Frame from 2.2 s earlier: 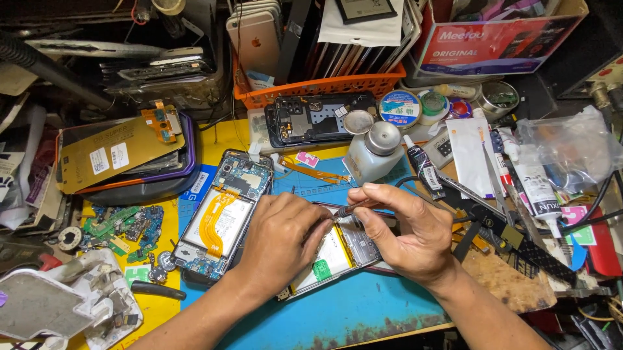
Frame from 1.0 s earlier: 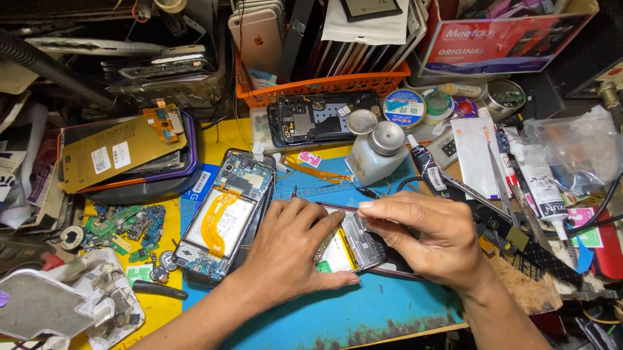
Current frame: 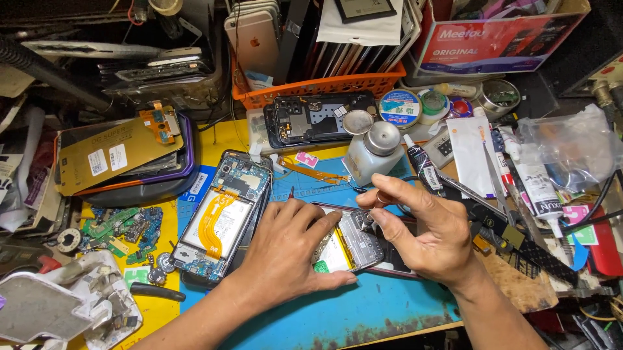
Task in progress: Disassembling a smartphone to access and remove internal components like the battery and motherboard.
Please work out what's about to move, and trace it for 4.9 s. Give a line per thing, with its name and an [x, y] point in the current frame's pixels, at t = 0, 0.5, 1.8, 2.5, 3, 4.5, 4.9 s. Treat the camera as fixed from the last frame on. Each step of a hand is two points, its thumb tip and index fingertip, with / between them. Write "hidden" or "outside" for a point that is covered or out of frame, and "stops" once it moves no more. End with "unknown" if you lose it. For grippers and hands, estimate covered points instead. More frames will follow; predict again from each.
small precision screwdriver: [376, 207] [372, 215] [370, 207] [356, 211] [382, 214] [381, 211] [382, 206]
left hand: [357, 282]/[339, 216] [356, 281]/[340, 215] [352, 262]/[341, 212] [331, 222]/[324, 221] [355, 269]/[335, 213] [358, 281]/[336, 220] [357, 280]/[335, 220]
right hand: [376, 214]/[376, 181] [362, 225]/[369, 193] [378, 214]/[387, 187] [370, 216]/[381, 192] [382, 203]/[384, 181] [375, 206]/[376, 179] [383, 207]/[378, 178]

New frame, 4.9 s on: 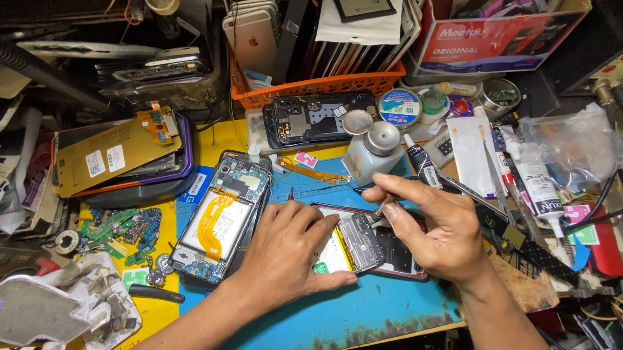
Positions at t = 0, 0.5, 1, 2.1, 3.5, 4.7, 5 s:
small precision screwdriver: [383, 207] [383, 205] [382, 206] [382, 207] [371, 219] [381, 217] [378, 213]
left hand: [357, 282]/[335, 221] [357, 282]/[335, 220] [357, 282]/[335, 220] [357, 282]/[336, 220] [353, 276]/[335, 212] [349, 269]/[333, 206] [349, 264]/[330, 203]
right hand: [383, 208]/[378, 179] [370, 214]/[374, 182] [385, 209]/[382, 178] [390, 207]/[390, 178] [368, 219]/[372, 205] [367, 222]/[373, 197] [366, 213]/[372, 194]

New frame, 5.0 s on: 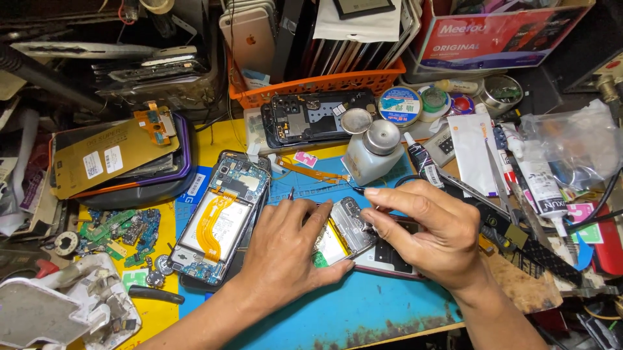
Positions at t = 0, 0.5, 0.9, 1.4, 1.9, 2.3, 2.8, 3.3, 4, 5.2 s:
right hand: [366, 212]/[371, 193] [362, 216]/[366, 195] [366, 215]/[367, 191] [376, 222]/[370, 191] [371, 216]/[370, 191] [379, 214]/[375, 186] [389, 206]/[390, 181] [381, 207]/[380, 185] [376, 205]/[379, 191] [386, 209]/[385, 173]

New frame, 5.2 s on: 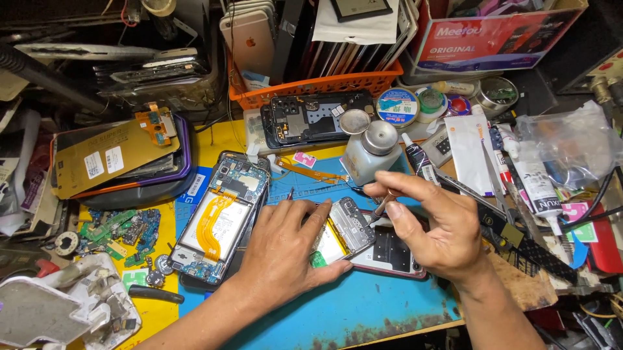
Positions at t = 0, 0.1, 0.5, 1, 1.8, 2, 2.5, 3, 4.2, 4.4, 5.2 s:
small precision screwdriver: [383, 205] [382, 205] [381, 202] [382, 206] [390, 213] [384, 217] [380, 216] [379, 219] [387, 216] stops
right hand: [384, 207]/[384, 173] [374, 210]/[378, 181] [377, 207]/[380, 179] [386, 208]/[380, 181] [398, 202]/[395, 180] [388, 207]/[383, 190] [379, 211]/[378, 197] [382, 226]/[371, 205] [385, 219]/[376, 197] [386, 217]/[379, 188] [398, 208]/[393, 187]

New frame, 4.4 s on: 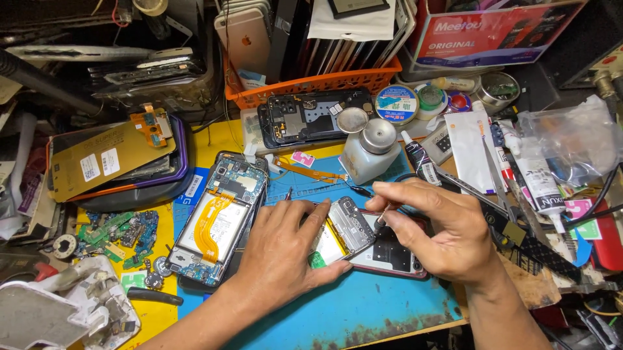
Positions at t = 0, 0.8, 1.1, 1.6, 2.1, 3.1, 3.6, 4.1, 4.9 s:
small precision screwdriver: [385, 214] [387, 216] [384, 220] [381, 220] [377, 223] [374, 218] [373, 221] stops
right hand: [384, 217]/[376, 188] [396, 209]/[390, 187] [392, 213]/[385, 196] [387, 215]/[380, 197] [383, 219]/[375, 203] [366, 224]/[364, 200] [364, 234]/[362, 206] [372, 231]/[367, 209] [374, 229]/[368, 207]

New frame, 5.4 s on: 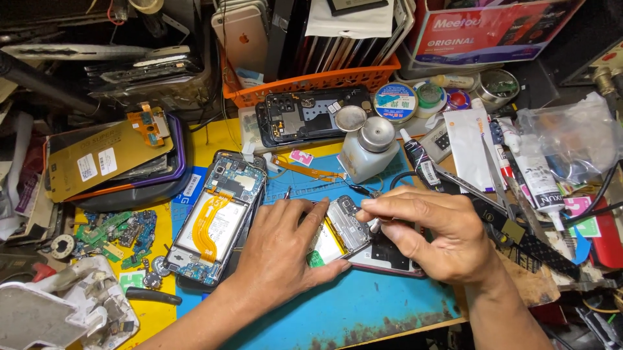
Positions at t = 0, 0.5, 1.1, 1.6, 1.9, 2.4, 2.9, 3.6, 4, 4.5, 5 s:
opened smartphone with yellow-edged battery: [320, 248] [320, 249] [320, 249] [320, 249] [321, 249] [321, 249] [338, 249] [327, 242] [327, 245] [322, 249] [322, 249]
small precision screwdriver: [376, 223] [376, 222] [377, 220] [382, 215] [380, 217] [386, 218] [403, 202] [417, 205] [387, 200] [377, 198] [374, 200]
left hand: [347, 266]/[327, 201] [348, 266]/[327, 201] [348, 266]/[327, 202] [348, 265]/[326, 202] [348, 266]/[326, 202] [350, 266]/[327, 201] [370, 257]/[365, 211] [376, 225]/[377, 217] [349, 254]/[333, 197] [351, 270]/[334, 204] [351, 267]/[336, 205]
right hand: [382, 231]/[370, 200] [368, 231]/[365, 206] [384, 221]/[370, 197] [384, 210]/[381, 186] [380, 211]/[377, 188] [389, 207]/[387, 183] [404, 196]/[397, 177] [415, 187]/[414, 172] [386, 193]/[391, 173] [383, 192]/[391, 171] [384, 192]/[384, 173]

